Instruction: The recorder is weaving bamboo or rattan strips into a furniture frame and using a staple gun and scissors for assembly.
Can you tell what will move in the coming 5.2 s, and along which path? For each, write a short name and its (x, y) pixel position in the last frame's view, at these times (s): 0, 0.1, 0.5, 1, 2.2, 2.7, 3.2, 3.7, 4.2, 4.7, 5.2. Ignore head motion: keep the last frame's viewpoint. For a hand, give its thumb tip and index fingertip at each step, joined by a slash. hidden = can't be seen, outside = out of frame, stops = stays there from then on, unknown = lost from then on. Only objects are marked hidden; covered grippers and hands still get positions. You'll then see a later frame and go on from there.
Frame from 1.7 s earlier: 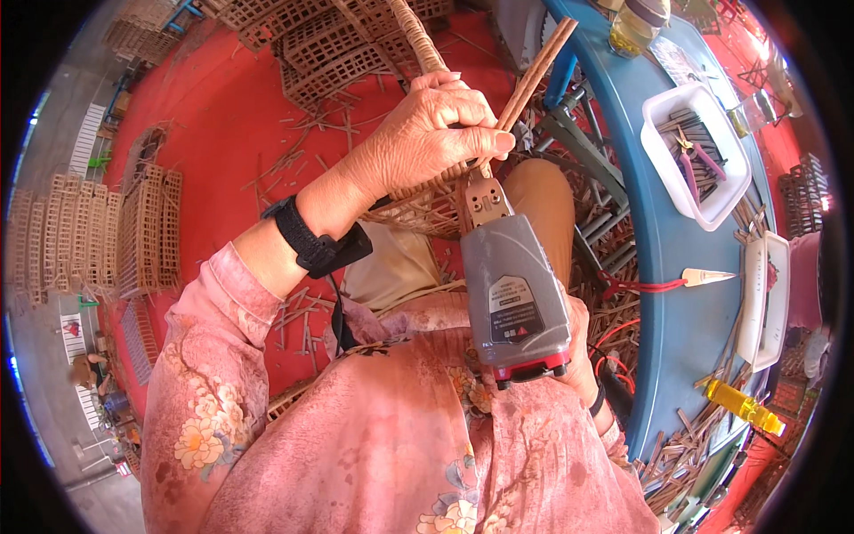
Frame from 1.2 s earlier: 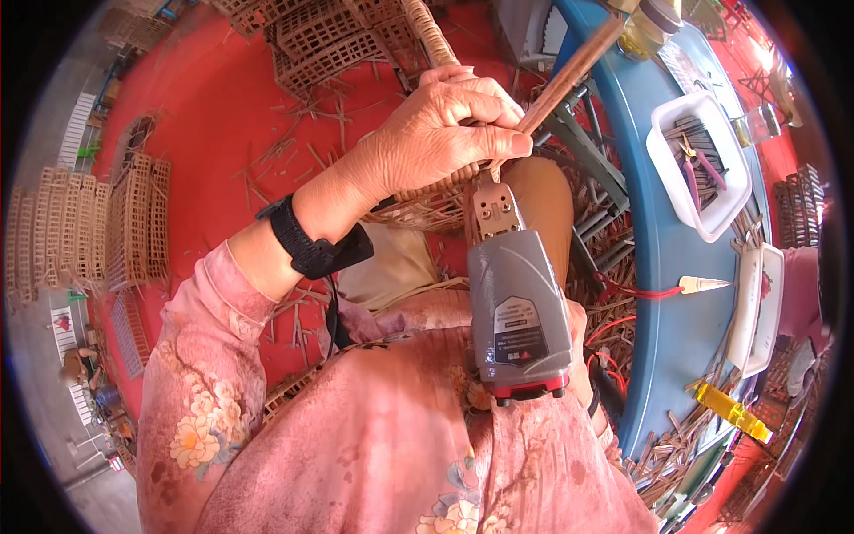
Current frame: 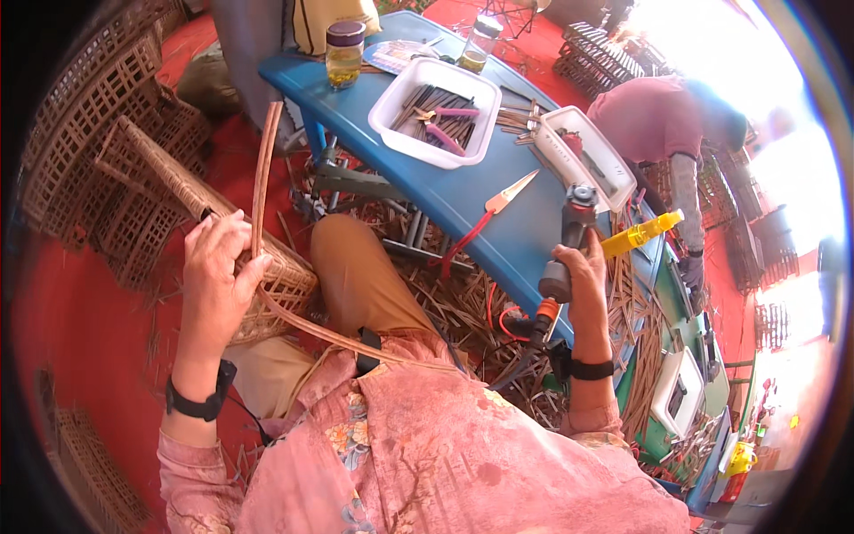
grey pneumatic staple gun: (572, 238) (568, 231) (544, 218) (547, 209) stops
pink-handled snips: (440, 123) (440, 123) (440, 123) (440, 123) (443, 66) (377, 231) (379, 246) (367, 249) (374, 268) (363, 273) (361, 278)
woven rattan furniture frame: (203, 214) (206, 212) (200, 218) (181, 215) (203, 204) stops
short rattan strip: (263, 174) (269, 174) (282, 185) (331, 197) (287, 185) stops
long rattan strip: (344, 343) (348, 343) (340, 349) (324, 333) hidden (360, 342) (360, 342) (360, 342) hidden hidden hidden
left hand: (262, 261)/(253, 245) (263, 261)/(255, 246) (257, 260)/(250, 241) (267, 259)/(263, 244) (371, 319)/(365, 281) (357, 251)/(343, 219) (366, 246)/(363, 243) (353, 245)/(354, 238) (346, 265)/(355, 274) (344, 279)/(347, 274) (340, 276)/(349, 282)
right hand: (559, 246)/(584, 226) (551, 237)/(580, 221) (535, 209)/(554, 202) (423, 78)/(422, 77) (468, 113)/(446, 121) (429, 256)/(409, 263) (404, 314)/(346, 266) (373, 326)/(322, 279) (383, 325)/(333, 299) (381, 333)/(329, 313) (375, 329)/(327, 318)

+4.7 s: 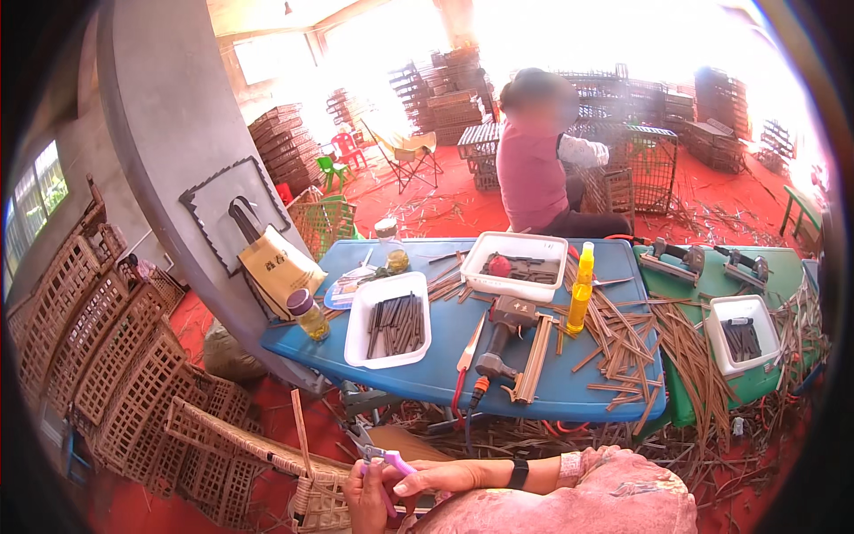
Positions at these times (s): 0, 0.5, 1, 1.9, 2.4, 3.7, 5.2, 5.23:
pink-handled snips: (378, 458) (377, 462) (377, 463) (375, 470) (373, 472) (366, 484) stops
left hand: (372, 466)/(378, 463) (366, 466)/(379, 467) (362, 469)/(375, 470) (363, 474)/(379, 470) (358, 478)/(371, 475) (350, 484)/(363, 472) stops
right hand: (396, 487)/(371, 490) (393, 486)/(372, 493) (394, 492)/(374, 495) (389, 488)/(377, 497) (392, 482)/(375, 504) (402, 501)/(364, 501) (392, 506)/(368, 508) (392, 506)/(368, 508)

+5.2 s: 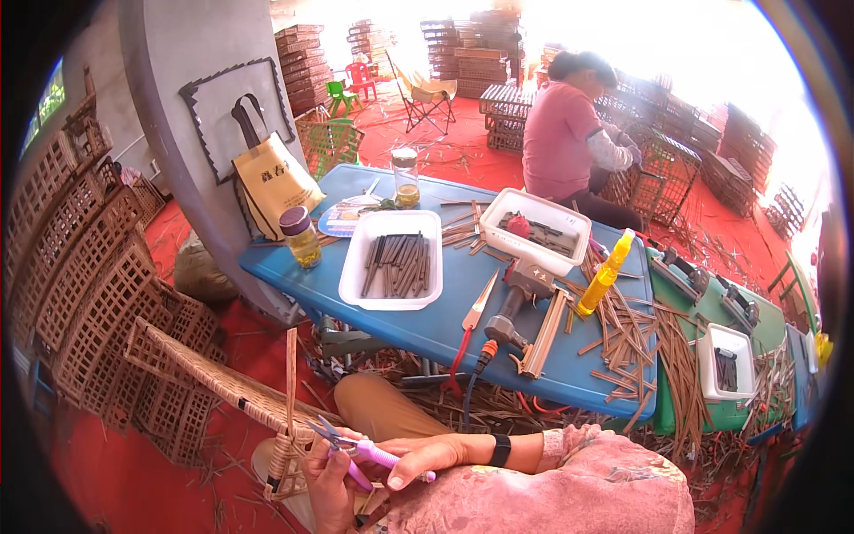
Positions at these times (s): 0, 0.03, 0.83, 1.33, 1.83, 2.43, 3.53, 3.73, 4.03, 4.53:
pink-handled snips: (347, 447) (347, 447) (400, 413) (346, 421) (316, 414) (308, 407) (459, 313) (487, 271) (481, 270) (456, 296)
woven rattan furniture frame: (236, 394) (236, 394) (236, 394) (236, 394) (279, 455) (279, 459) (263, 403) (258, 397) (254, 413) (242, 428)
long rattan strip: hidden hidden (341, 472) (341, 472) (341, 472) (341, 472) (354, 473) (355, 469) (349, 494) (315, 490)
left hand: (334, 453)/(346, 439) (333, 454)/(345, 439) (302, 451)/(301, 438) (255, 415)/(257, 404) (303, 397)/(300, 389) (300, 388)/(299, 394) (290, 425)/(268, 436) (295, 423)/(282, 444) (289, 458)/(278, 473) (269, 451)/(274, 459)
right hand: (392, 484)/(353, 478) (391, 484)/(353, 477) (421, 470)/(364, 418) (369, 452)/(340, 400) (339, 430)/(311, 382) (319, 407)/(296, 378) (450, 314)/(435, 322) (469, 279)/(468, 283) (461, 257)/(484, 266) (357, 429)/(328, 417)

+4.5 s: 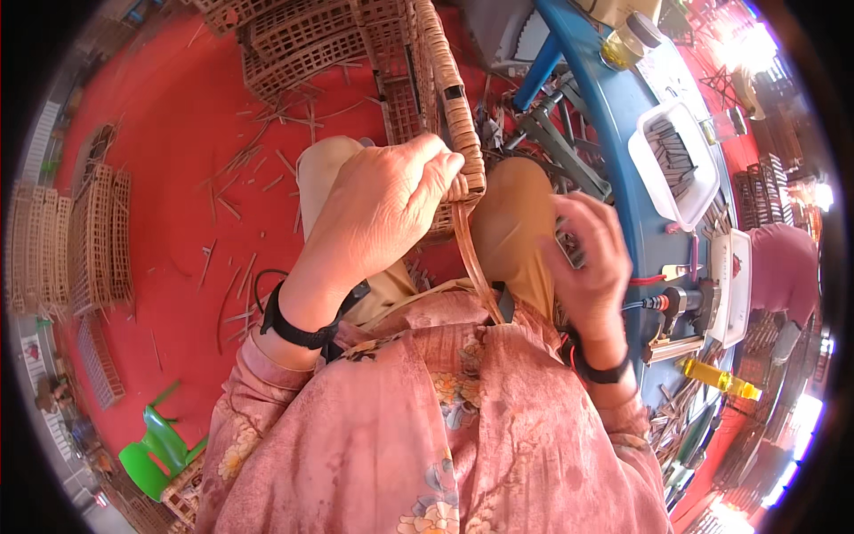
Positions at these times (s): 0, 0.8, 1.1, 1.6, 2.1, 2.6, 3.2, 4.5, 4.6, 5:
woven rattan furniture frame: (440, 100) (423, 103) (424, 108) (429, 113) (428, 111) (421, 111) (473, 36) (475, 102) (477, 100) (487, 99)
long rattan strip: (472, 267) (527, 91) (489, 84) (431, 51) (472, 82) (413, 58) outside (417, 90) (419, 89) (424, 81)
left hand: (453, 160)/(435, 170) (438, 148)/(433, 145) (449, 153)/(447, 151) (446, 185)/(443, 184) (445, 178)/(447, 165) (441, 186)/(439, 175) (458, 193)/(437, 181) (454, 177)/(418, 183) (457, 177)/(421, 183) (457, 170)/(424, 181)
right hand: (549, 239)/(555, 202) (546, 138)/(505, 156) (545, 153)/(509, 175) (493, 74)/(461, 107) (540, 142)/(513, 172) (482, 90)/(450, 134) (396, 81)/(399, 73) (659, 254)/(671, 261) (660, 254)/(673, 261) (686, 251)/(693, 251)

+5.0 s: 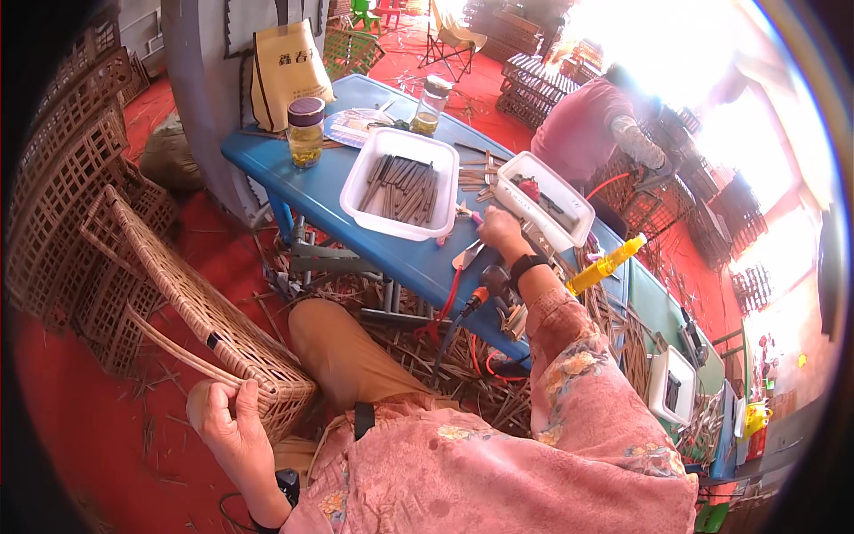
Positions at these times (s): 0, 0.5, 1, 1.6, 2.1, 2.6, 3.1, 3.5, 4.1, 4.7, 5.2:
pink-handled snips: (467, 215) (478, 190) (395, 352) (374, 415) (331, 388) (307, 389) (299, 390) (294, 391) (288, 387) (446, 227) (420, 258)
woven rattan furniture frame: (218, 328) (206, 340) (207, 354) (209, 350) (208, 348) (205, 349) (199, 348) (196, 349) (182, 347) (214, 345) (213, 340)
long rattan strip: (180, 352) (194, 353) (197, 334) (214, 313) (206, 318) (203, 312) (207, 312) (206, 309) (204, 313) hidden hidden
left hand: (245, 383)/(237, 405) (252, 381)/(246, 389) (250, 372)/(250, 384) (257, 363)/(252, 367) (251, 360)/(252, 363) (249, 357)/(252, 353) (244, 349)/(251, 348) (244, 351)/(249, 352) (225, 340)/(229, 333) (278, 398)/(267, 386) (279, 397)/(267, 395)
right hand: (481, 225)/(488, 217) (511, 208)/(512, 203) (468, 349)/(446, 315) (422, 425)/(377, 419) (368, 405)/(342, 397) (342, 408)/(329, 382) (335, 411)/(319, 373) (334, 402)/(331, 374) (328, 393)/(327, 365) (442, 189)/(449, 203) (484, 206)/(499, 198)

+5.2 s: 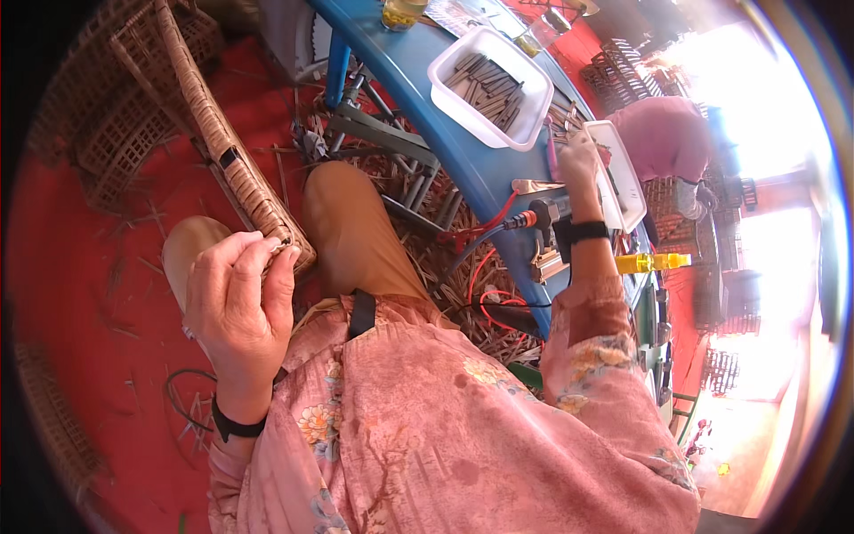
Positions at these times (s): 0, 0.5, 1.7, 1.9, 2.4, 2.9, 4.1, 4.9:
woven rattan furniture frame: (224, 158) (199, 170) (203, 177) (202, 179) (203, 180) (201, 180) (183, 168) (181, 175)
flat metal weaving tool with red cord: (532, 186) (518, 186) (236, 215) (226, 274) (246, 277) (226, 300) (191, 317) (196, 340)
left hand: (281, 252)/(268, 246) (246, 258)/(232, 260) (271, 275)/(264, 262) (275, 273)/(267, 265) (278, 270)/(270, 263) (278, 274)/(269, 263) (268, 249)/(257, 241) (256, 244)/(262, 231)
right hand: (548, 145)/(564, 146) (515, 174)/(526, 186) (402, 268)/(383, 249) (417, 264)/(390, 246) (447, 267)/(419, 238) (415, 313)/(389, 281) (346, 266)/(321, 235) (335, 233)/(314, 216)

